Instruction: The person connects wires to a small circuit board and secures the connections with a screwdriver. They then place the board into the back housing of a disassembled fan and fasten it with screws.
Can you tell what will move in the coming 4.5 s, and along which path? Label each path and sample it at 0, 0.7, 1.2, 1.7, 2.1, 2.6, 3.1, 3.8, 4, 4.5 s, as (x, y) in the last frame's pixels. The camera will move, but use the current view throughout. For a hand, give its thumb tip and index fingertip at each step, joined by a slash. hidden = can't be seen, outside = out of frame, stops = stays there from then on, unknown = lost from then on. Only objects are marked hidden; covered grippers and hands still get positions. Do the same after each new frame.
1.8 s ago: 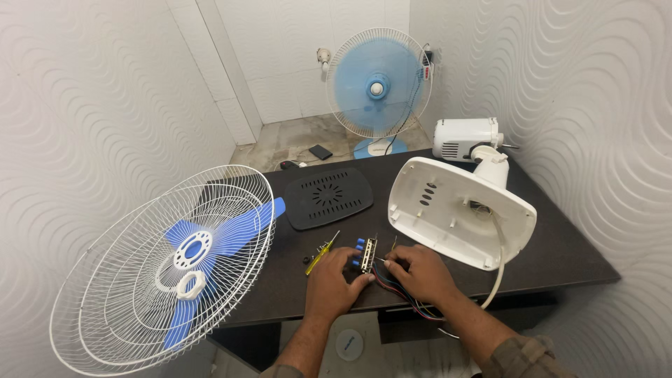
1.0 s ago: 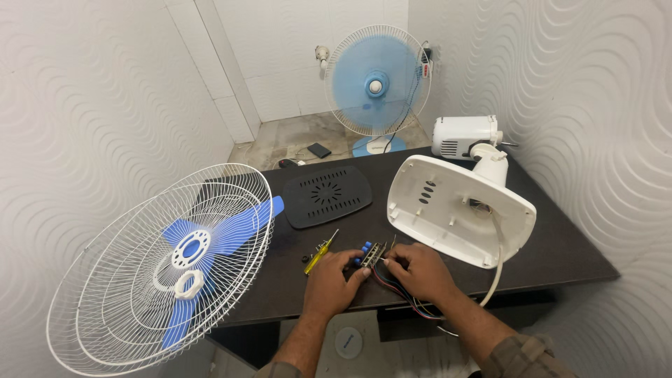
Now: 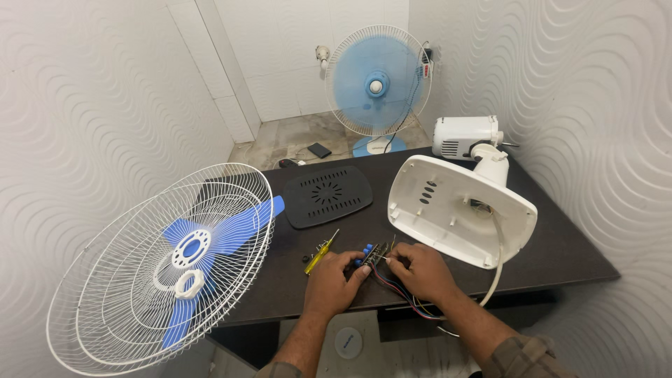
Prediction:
left hand: (368, 269)/(361, 255) (368, 269)/(361, 257) (370, 272)/(361, 258) (373, 277)/(361, 260) (367, 267)/(355, 251) (374, 277)/(368, 269) (375, 278)/(367, 267) (370, 267)/(364, 271) (371, 268)/(365, 274) (377, 274)/(358, 248)
right hand: (390, 260)/(395, 261) (390, 261)/(395, 262) (389, 263)/(396, 264) (386, 265)/(392, 266) (387, 262)/(392, 261) (382, 274)/(384, 269) (383, 272)/(384, 269) (387, 277)/(380, 264) (382, 276)/(380, 270) (415, 232)/(412, 234)

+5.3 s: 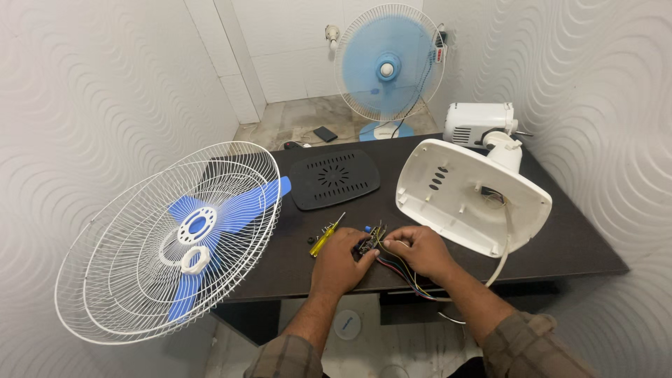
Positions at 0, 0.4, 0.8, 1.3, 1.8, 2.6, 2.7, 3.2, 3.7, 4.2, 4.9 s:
small switch circuit board with blue buttons: (369, 242) (372, 245) (374, 247) (376, 245) (377, 246) (377, 247) (377, 248) (378, 253) stops
left hand: (376, 254)/(367, 236) (385, 263)/(371, 241) (369, 263)/(373, 240) (378, 264)/(374, 242) (379, 265)/(375, 241) (380, 266)/(376, 240) (380, 266)/(376, 241) (375, 251)/(376, 243) (373, 251)/(370, 245) (378, 264)/(374, 250) (372, 255)/(370, 251)
right hand: (387, 244)/(388, 245) (388, 245)/(391, 248) (388, 245)/(391, 247) (387, 244)/(388, 246) (387, 245)/(388, 248) (385, 245)/(387, 247) (385, 247)/(386, 247) (384, 251)/(386, 251) (385, 256)/(384, 251) stops

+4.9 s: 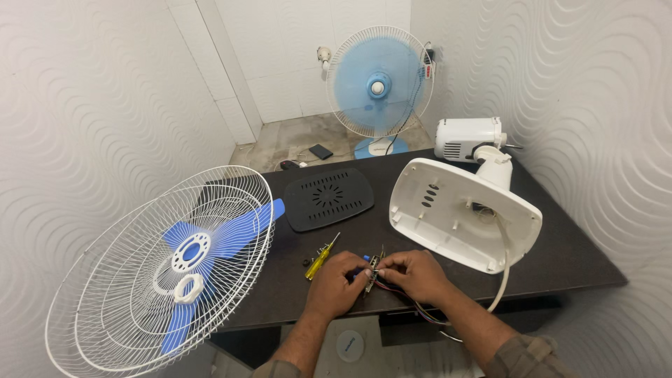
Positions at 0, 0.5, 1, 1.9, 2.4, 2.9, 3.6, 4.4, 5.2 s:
small switch circuit board with blue buttons: (372, 272) (369, 274) (364, 268) (362, 263) (362, 253) (363, 253) (364, 255) (368, 263) (372, 263)
left hand: (368, 272)/(366, 268) (369, 277)/(366, 273) (361, 271)/(358, 269) (363, 273)/(358, 257) (361, 265)/(355, 250) (362, 265)/(358, 249) (368, 268)/(357, 250) (370, 272)/(369, 251) (375, 276)/(369, 256)
right hand: (381, 273)/(379, 268) (380, 279)/(376, 273) (379, 286)/(378, 276) (393, 263)/(392, 250) (408, 258)/(394, 240) (412, 253)/(405, 249) (399, 254)/(394, 249) (390, 256)/(392, 256) (389, 260)/(392, 260)

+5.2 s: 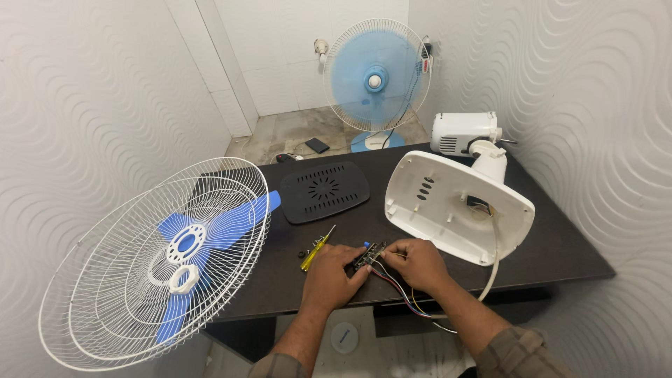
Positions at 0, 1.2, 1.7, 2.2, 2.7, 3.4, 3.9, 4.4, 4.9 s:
left hand: (368, 269)/(363, 250) (372, 273)/(363, 255) (370, 270)/(366, 255) (371, 268)/(368, 253) (371, 265)/(374, 253) (370, 273)/(364, 252) (367, 277)/(362, 252) (371, 280)/(363, 252) (378, 285)/(363, 254)

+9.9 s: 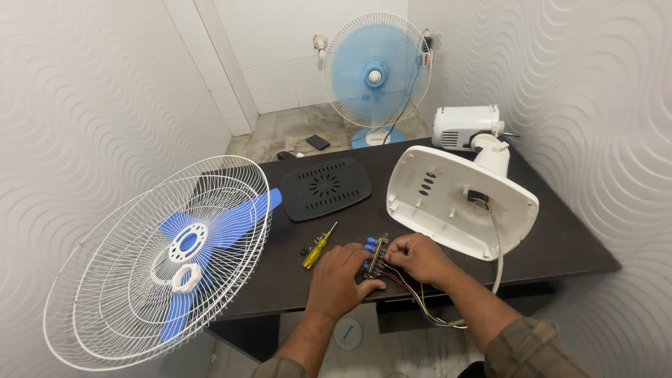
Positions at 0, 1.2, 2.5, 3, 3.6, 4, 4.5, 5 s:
bundle of thin coloured wires: (412, 290) (403, 285) (404, 286) (402, 284) (388, 274) (386, 271) (401, 287) (403, 288)
left hand: (384, 290)/(369, 257) (366, 272)/(364, 253) (364, 273)/(363, 239) (365, 264)/(357, 243) (365, 264)/(358, 244) (367, 264)/(359, 244) (368, 265)/(360, 245) (374, 268)/(367, 244)
right hand: (387, 257)/(390, 262) (401, 247)/(400, 247) (390, 259)/(399, 249) (400, 256)/(405, 270) (392, 272)/(394, 262) (394, 275)/(396, 271) (393, 261)/(402, 255) (391, 265)/(391, 253)

